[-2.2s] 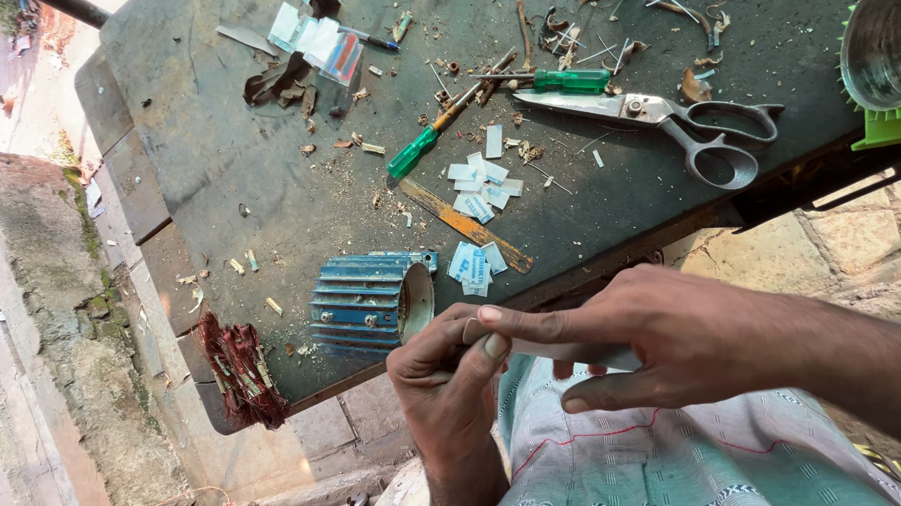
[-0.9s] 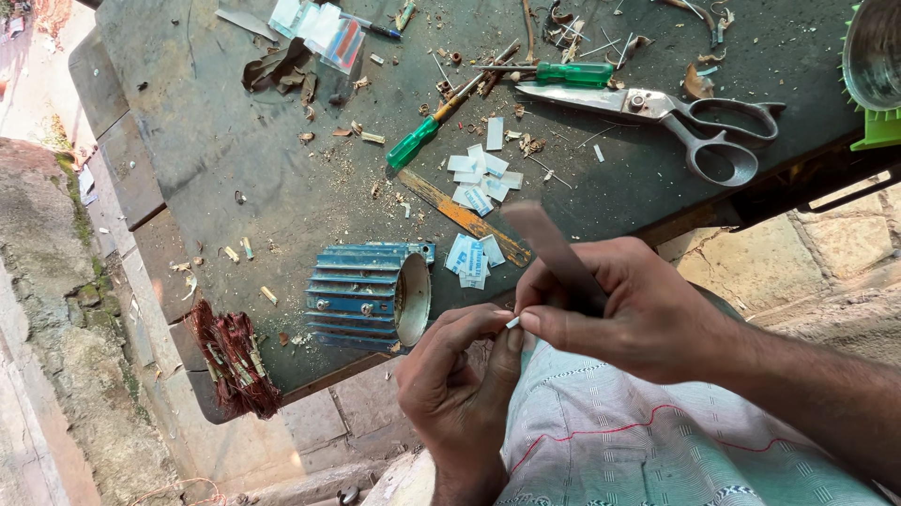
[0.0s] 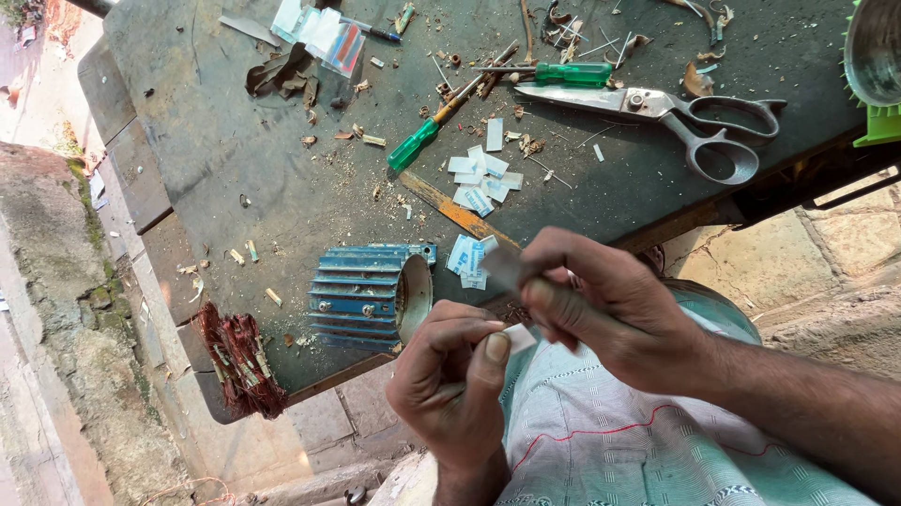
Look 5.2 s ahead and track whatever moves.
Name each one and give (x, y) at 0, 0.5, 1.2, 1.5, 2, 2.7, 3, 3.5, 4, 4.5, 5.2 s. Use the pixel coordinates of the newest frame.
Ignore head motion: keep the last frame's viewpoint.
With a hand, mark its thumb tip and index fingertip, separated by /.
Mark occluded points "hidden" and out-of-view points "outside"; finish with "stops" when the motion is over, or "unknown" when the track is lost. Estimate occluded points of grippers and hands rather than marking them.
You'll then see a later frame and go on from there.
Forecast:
flat steel strip: (515, 273) (509, 323) (510, 341) (531, 246) (536, 310) (504, 250) (507, 292) (495, 346) (513, 295) (525, 260) (523, 306)
small white insulation paper piece: (518, 337) (505, 334) (487, 330) (479, 328) (490, 303) (455, 303) (474, 303) (460, 350) (477, 321) (444, 277) (474, 290)
left hand: (498, 333)/(491, 331) (505, 342)/(490, 343) (493, 367)/(506, 347) (460, 320)/(464, 306) (499, 334)/(470, 286) (468, 313)/(490, 317) (483, 324)/(493, 324) (479, 376)/(492, 372) (464, 344)/(485, 313) (451, 284)/(464, 283) (495, 316)/(489, 303)
right hand: (537, 292)/(527, 305) (521, 341)/(522, 330) (530, 364)/(541, 364) (558, 286)/(547, 295) (525, 349)/(542, 335) (526, 274)/(493, 230) (512, 331)/(465, 252) (498, 358)/(452, 330) (507, 326)/(485, 256) (536, 286)/(499, 224) (525, 325)/(480, 281)

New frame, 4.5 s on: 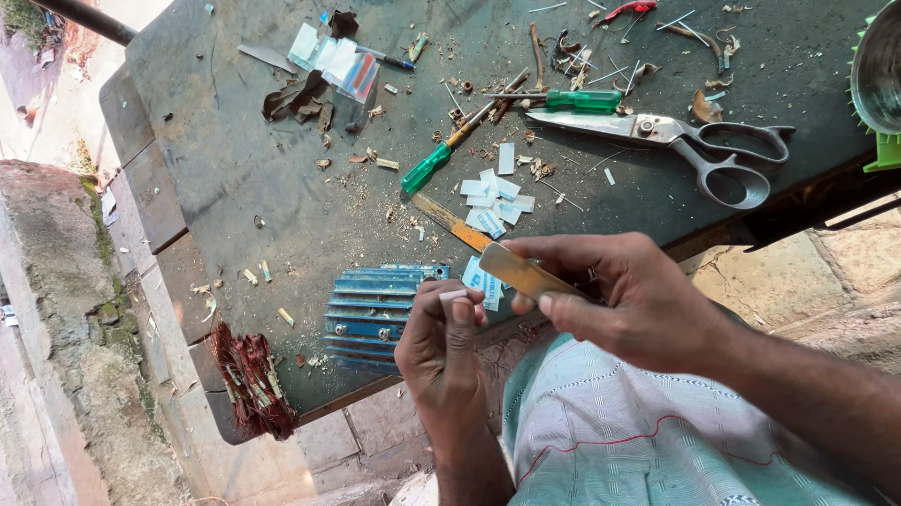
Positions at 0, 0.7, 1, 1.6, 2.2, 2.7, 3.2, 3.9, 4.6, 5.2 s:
flat steel strip: (535, 280) (533, 326) (531, 330) (534, 344) (535, 364) (533, 269) (544, 255) (563, 299) (526, 252) (509, 321)
small white insulation paper piece: (455, 297) (484, 309) (490, 313) hidden hidden (504, 305) (506, 310) (518, 328) (515, 342) (502, 348)
left hand: (462, 303)/(474, 302) (505, 335)/(500, 323) (499, 339)/(496, 325) (489, 343)/(491, 341) (496, 357)/(499, 342) (501, 307)/(497, 291) (507, 317)/(497, 306) (513, 330)/(510, 321) (494, 333)/(491, 328) (504, 337)/(494, 337)
right hand: (546, 306)/(509, 244) (537, 345)/(491, 301) (533, 351)/(487, 304) (565, 379)/(482, 298) (575, 394)/(500, 325) (533, 295)/(502, 284) (530, 304)/(516, 306) (531, 340)/(536, 324) (545, 275)/(521, 261) (525, 333)/(527, 336)

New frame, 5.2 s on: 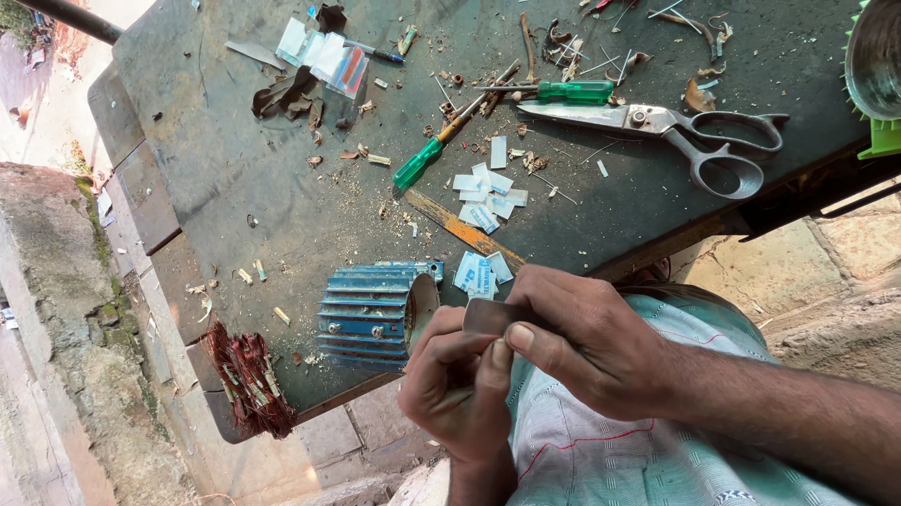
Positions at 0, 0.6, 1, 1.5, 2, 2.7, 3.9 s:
flat steel strip: (507, 319) (522, 313) (555, 248) (528, 332) (549, 283) (481, 280) (482, 329)
small white insulation paper piece: (500, 347) (486, 354) (488, 321) (496, 338) (492, 311) (449, 307) (437, 382)
left hand: (502, 335)/(492, 335) (457, 342)/(471, 335) (471, 313)/(479, 300) (506, 344)/(485, 308) (525, 331)/(509, 315) (458, 320)/(480, 325) (452, 413)/(455, 402)
right hand: (523, 332)/(525, 333) (545, 330)/(551, 350) (521, 296)/(529, 276) (526, 363)/(529, 340) (522, 328)/(553, 315) (497, 304)/(466, 245) (511, 348)/(470, 328)

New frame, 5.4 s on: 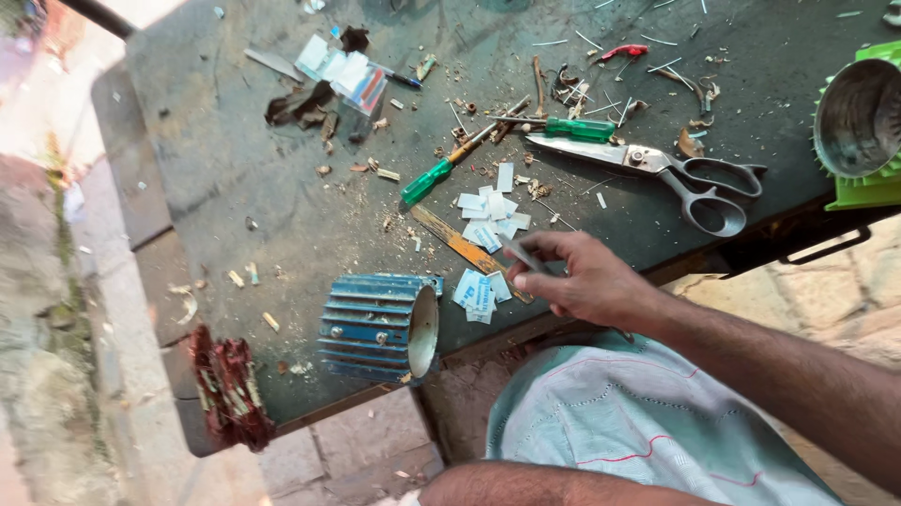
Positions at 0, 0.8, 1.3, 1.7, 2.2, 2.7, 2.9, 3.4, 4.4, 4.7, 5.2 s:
flat steel strip: (527, 257) (551, 292) (554, 304) (527, 321) (527, 322) (519, 322) (518, 322) (507, 316) (511, 299) (517, 295) (537, 277)
small white insulation paper piece with blue print: hidden hidden hidden hidden hidden hidden hidden hidden (498, 322) (507, 318) (508, 304)
left hand: (602, 449)/(611, 431) (479, 318)/(460, 308) (485, 315)/(469, 311) (481, 319)/(461, 310) (467, 312)/(456, 315) (461, 308)/(457, 302) (463, 309)/(458, 303) (462, 312)/(459, 305) (509, 330)/(513, 326) (517, 325)/(523, 321) (513, 310)/(517, 302)
right hand: (515, 282)/(504, 262) (538, 295)/(529, 276) (544, 313)/(531, 293) (519, 340)/(501, 307) (523, 344)/(506, 317) (514, 344)/(502, 317) (511, 345)/(499, 315) (501, 336)/(491, 307) (510, 319)/(489, 281) (518, 316)/(500, 278) (533, 294)/(522, 263)

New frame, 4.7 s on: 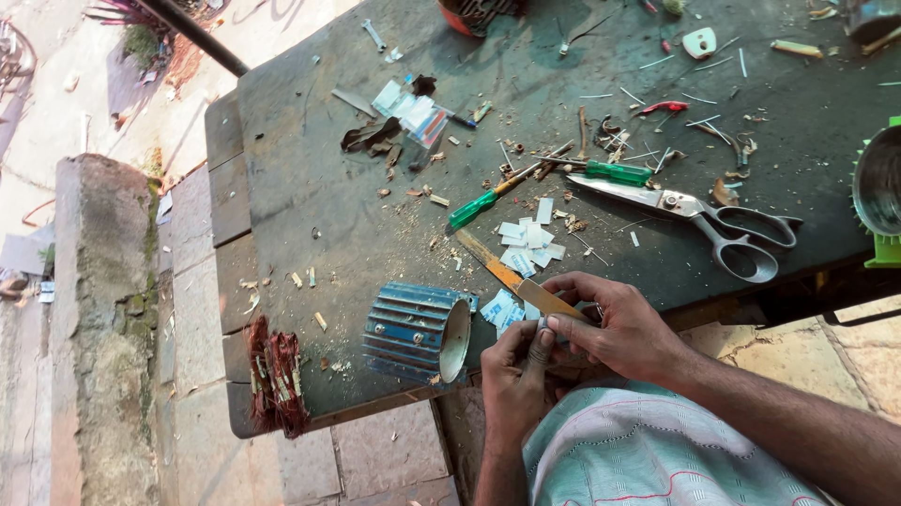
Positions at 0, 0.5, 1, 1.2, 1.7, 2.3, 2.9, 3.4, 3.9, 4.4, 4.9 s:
flat steel strip: (556, 305) (578, 291) (577, 278) (578, 277) (572, 300) (558, 307) (564, 301) (563, 297) (564, 301) (574, 299) (577, 318)
small white insulation paper piece with blue print: (542, 325) (545, 312) (546, 301) (549, 311) (549, 310) (539, 319) (542, 305) (554, 315) (556, 317) (542, 308) (547, 295)
left hand: (550, 332)/(557, 331) (549, 318)/(554, 313) (549, 306)/(554, 302) (544, 304)/(549, 300) (550, 319)/(556, 312) (540, 325)/(548, 316) (541, 316)/(550, 309) (553, 319)/(560, 314) (558, 326)/(561, 323) (545, 323)/(547, 316) (547, 324)/(550, 317)
right hand: (553, 324)/(542, 288) (572, 304)/(566, 276) (573, 292)/(566, 261) (578, 292)/(564, 261) (569, 317)/(556, 279) (554, 323)/(541, 283) (561, 315)/(547, 274) (561, 313)/(559, 299) (568, 317)/(563, 313) (580, 315)/(565, 289) (577, 332)/(559, 301)

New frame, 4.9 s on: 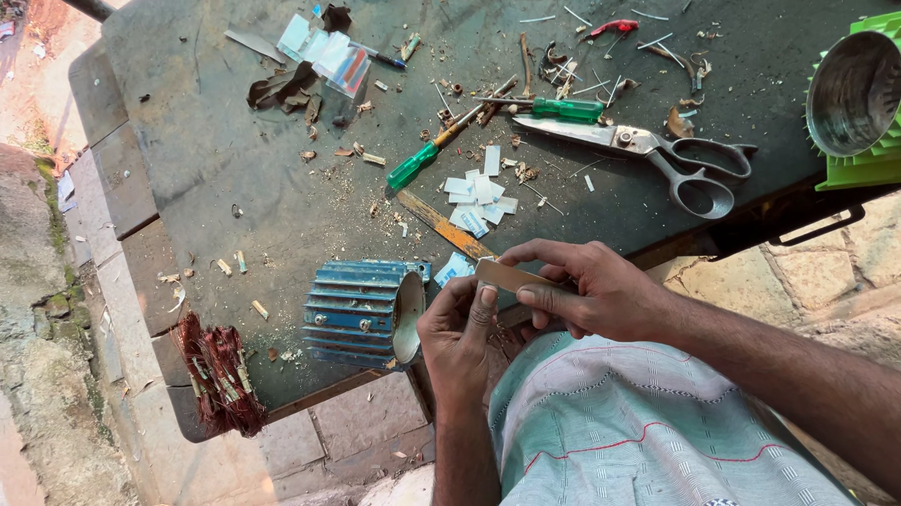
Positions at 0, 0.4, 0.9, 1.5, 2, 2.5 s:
flat steel strip: (521, 281) (520, 300) (521, 304) stops
small white insulation paper piece with blue print: (487, 261) (492, 284) (492, 288) hidden hidden hidden
left hand: (492, 293)/(493, 283) (501, 307)/(498, 296) (498, 310)/(498, 300) (494, 311)/(497, 302) (494, 312)/(496, 303) (487, 310)/(489, 304)
right hand: (523, 297)/(500, 265) (526, 319)/(498, 279) (526, 321)/(498, 282) (526, 325)/(497, 283) (525, 323)/(496, 286) (522, 332)/(496, 290)

